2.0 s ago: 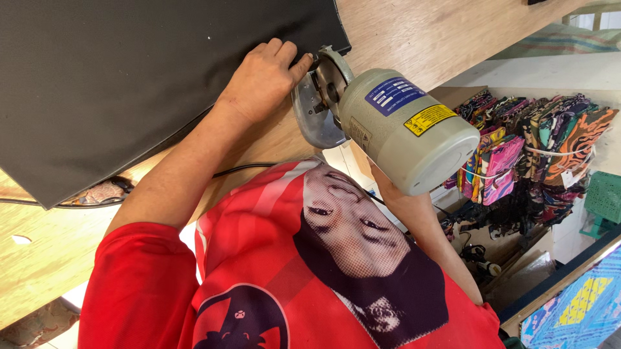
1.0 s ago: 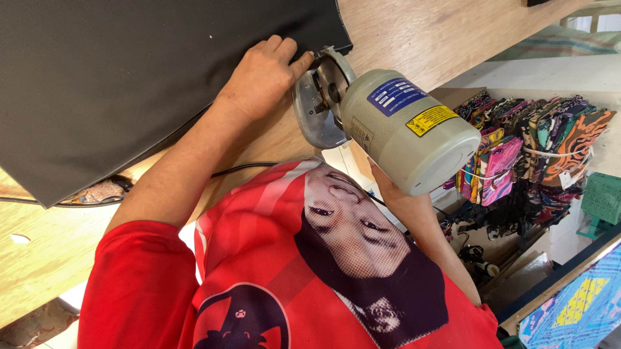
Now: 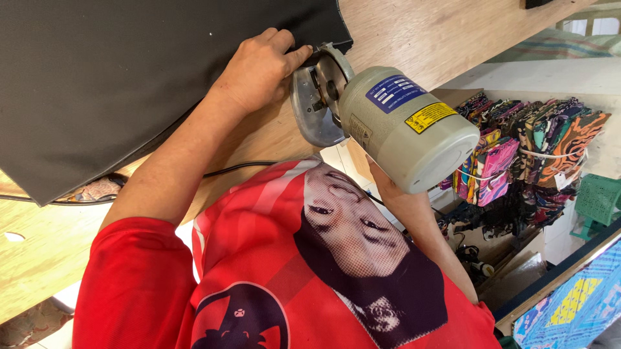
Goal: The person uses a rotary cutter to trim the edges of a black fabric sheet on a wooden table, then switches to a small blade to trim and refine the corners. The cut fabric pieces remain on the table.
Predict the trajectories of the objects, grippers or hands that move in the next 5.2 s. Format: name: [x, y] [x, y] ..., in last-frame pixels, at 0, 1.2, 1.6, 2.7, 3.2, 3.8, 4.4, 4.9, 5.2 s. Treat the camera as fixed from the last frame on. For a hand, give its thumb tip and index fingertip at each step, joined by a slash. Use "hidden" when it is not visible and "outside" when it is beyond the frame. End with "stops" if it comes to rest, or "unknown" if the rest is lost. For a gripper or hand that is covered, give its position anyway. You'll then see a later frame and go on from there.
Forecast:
left hand: [279, 77]/[309, 46] [283, 62]/[307, 35] stops

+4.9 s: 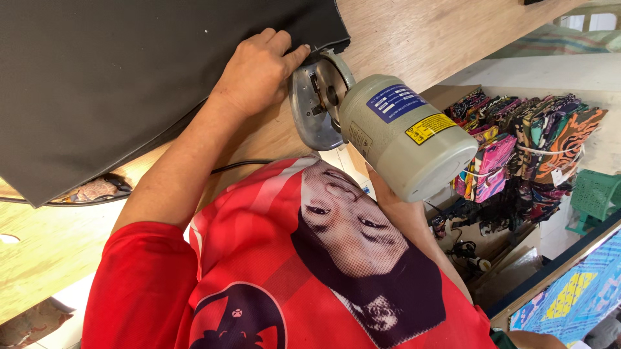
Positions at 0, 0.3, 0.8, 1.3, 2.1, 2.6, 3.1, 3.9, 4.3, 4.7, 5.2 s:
grey electric rotary fabric cutter: [392, 126] [390, 123] [389, 121] [388, 120] [385, 117] [389, 125] [421, 103] [443, 8] [442, 19] [444, 11] outside
left hand: [283, 73]/[306, 47] [285, 70]/[305, 48] [286, 72]/[304, 51] [289, 69]/[305, 50] [290, 70]/[303, 52] [281, 72]/[301, 48] [256, 68]/[273, 35] [278, 83]/[270, 70] [270, 68]/[265, 68] [265, 85]/[269, 79] [271, 93]/[265, 83]
right hand: [377, 177]/[369, 164] [373, 174]/[365, 162] [367, 169]/[363, 163] [371, 170]/[363, 162] [366, 168]/[361, 164] [375, 171]/[369, 160] [401, 144]/[403, 141] [418, 76]/[424, 54] [416, 79]/[420, 65] [421, 68]/[426, 50] [425, 62]/[430, 45]

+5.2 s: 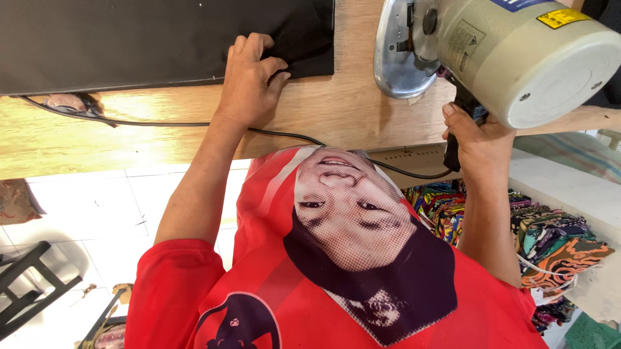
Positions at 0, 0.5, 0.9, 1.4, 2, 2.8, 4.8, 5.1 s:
grey electric rotary fabric cutter: [495, 56] [501, 58] [504, 56] [527, 52] [564, 53] [560, 41] outside outside
black power cord: [189, 124] [189, 124] [189, 124] [189, 124] [205, 128] [201, 133] outside outside
left hand: [287, 78]/[284, 65] [279, 64]/[275, 57] [273, 68]/[277, 62] [267, 109]/[268, 97] [204, 145]/[194, 126] [184, 131]/[183, 123] outside outside
right hand: [446, 109]/[459, 94] [446, 113]/[460, 95] [447, 110]/[456, 99] [459, 95]/[471, 96] [496, 82]/[494, 89] [505, 79]/[508, 78] outside outside

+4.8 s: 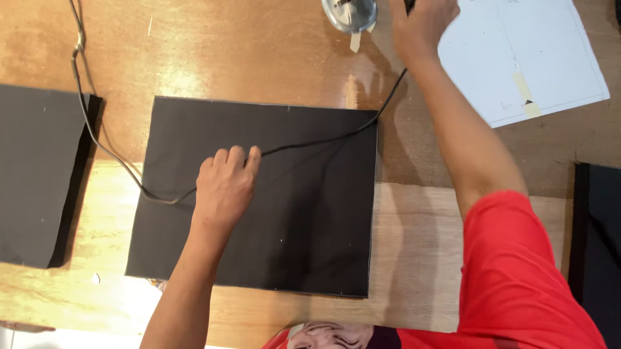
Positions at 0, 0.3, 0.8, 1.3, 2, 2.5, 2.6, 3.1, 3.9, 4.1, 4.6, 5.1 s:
grey electric rotary fabric cutter: [355, 12] [277, 61] [277, 61] [277, 61] [277, 61] [277, 61] [277, 61] hidden hidden hidden hidden hidden
black power cord: [267, 152] [235, 178] [200, 222] [267, 235] stops
small pointed blade tool with cloth-wrapped handle: [159, 285] [159, 285] [159, 285] [159, 285] outside outside outside [216, 340] [242, 329] [193, 332] [91, 309] [79, 300]
small white chalk piece: [96, 278] [96, 278] [96, 278] [96, 278] [151, 328] [158, 325] [162, 324] [245, 302] stops
left hand: [242, 166]/[253, 148] [221, 192]/[226, 179] [213, 247]/[200, 226] [145, 348]/[131, 340] [162, 320]/[160, 321] [165, 321]/[161, 326] [167, 322]/[162, 326] [186, 329]/[186, 330] [63, 344]/[65, 344] [68, 319]/[63, 318] [91, 296]/[85, 281] [120, 292]/[123, 275]
right hand: [394, 2]/outside [372, 151]/[382, 132] [372, 191]/[379, 180] [372, 204]/[371, 198] [224, 338]/[211, 324] [230, 336]/[224, 331] [232, 336]/[224, 332] [256, 312]/[260, 306] [287, 305]/[291, 305] [251, 305]/[252, 303] [139, 288]/[141, 284] [132, 280]/[133, 276]

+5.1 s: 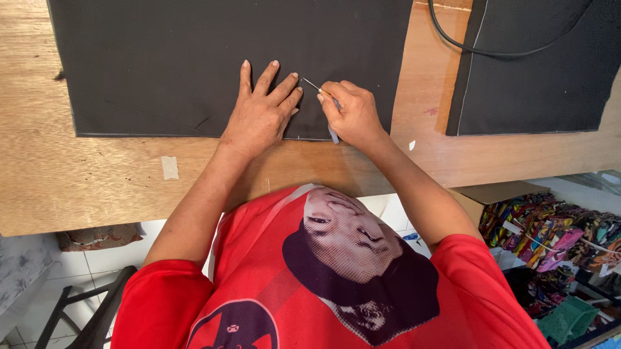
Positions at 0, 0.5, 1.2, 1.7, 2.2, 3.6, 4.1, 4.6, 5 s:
small pointed blade tool with cloth-wrapped handle: [325, 95] [325, 95] [320, 88] [303, 95] [290, 95] [301, 104] [297, 105] [293, 108] [296, 102]
left hand: [295, 111]/[298, 89] [296, 109]/[299, 89] [295, 111]/[301, 91] [104, 124]/[76, 110] [82, 128]/[63, 118] [15, 133]/[38, 134] unknown
right hand: [322, 95]/[321, 91] [322, 95]/[322, 92] [319, 92]/[321, 88] [303, 100]/[306, 95] [303, 109]/[301, 100] [297, 103]/[305, 102] [297, 103]/[307, 110] [298, 109]/[305, 109] [300, 109]/[308, 104]

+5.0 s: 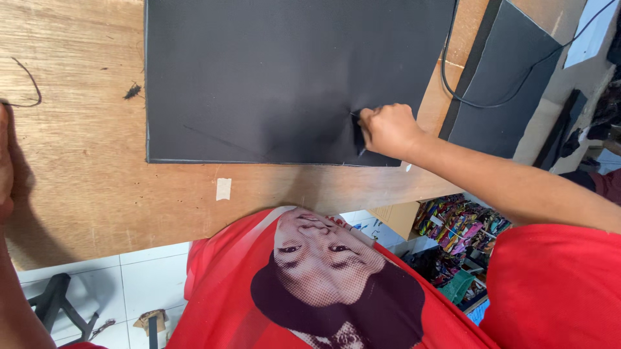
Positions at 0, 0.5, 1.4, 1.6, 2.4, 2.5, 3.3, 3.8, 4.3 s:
small pointed blade tool with cloth-wrapped handle: [360, 119] [368, 132] [369, 129] [370, 128] [363, 129] [363, 127] [372, 123] [367, 124] [365, 115]
left hand: outside/[7, 120] [16, 113]/[42, 123] [35, 120]/[63, 138] [36, 120]/[65, 136] [31, 119]/[62, 138] [32, 118]/[64, 138] [25, 103]/[46, 120] [18, 104]/[42, 111] [5, 114]/[35, 117]
right hand: [363, 125]/[369, 122] [366, 123]/[370, 132] [371, 130]/[376, 129] [373, 132]/[375, 127] [363, 127]/[363, 125] [363, 125]/[362, 128] [372, 125]/[372, 124] [377, 138]/[375, 128] [365, 115]/[364, 120]

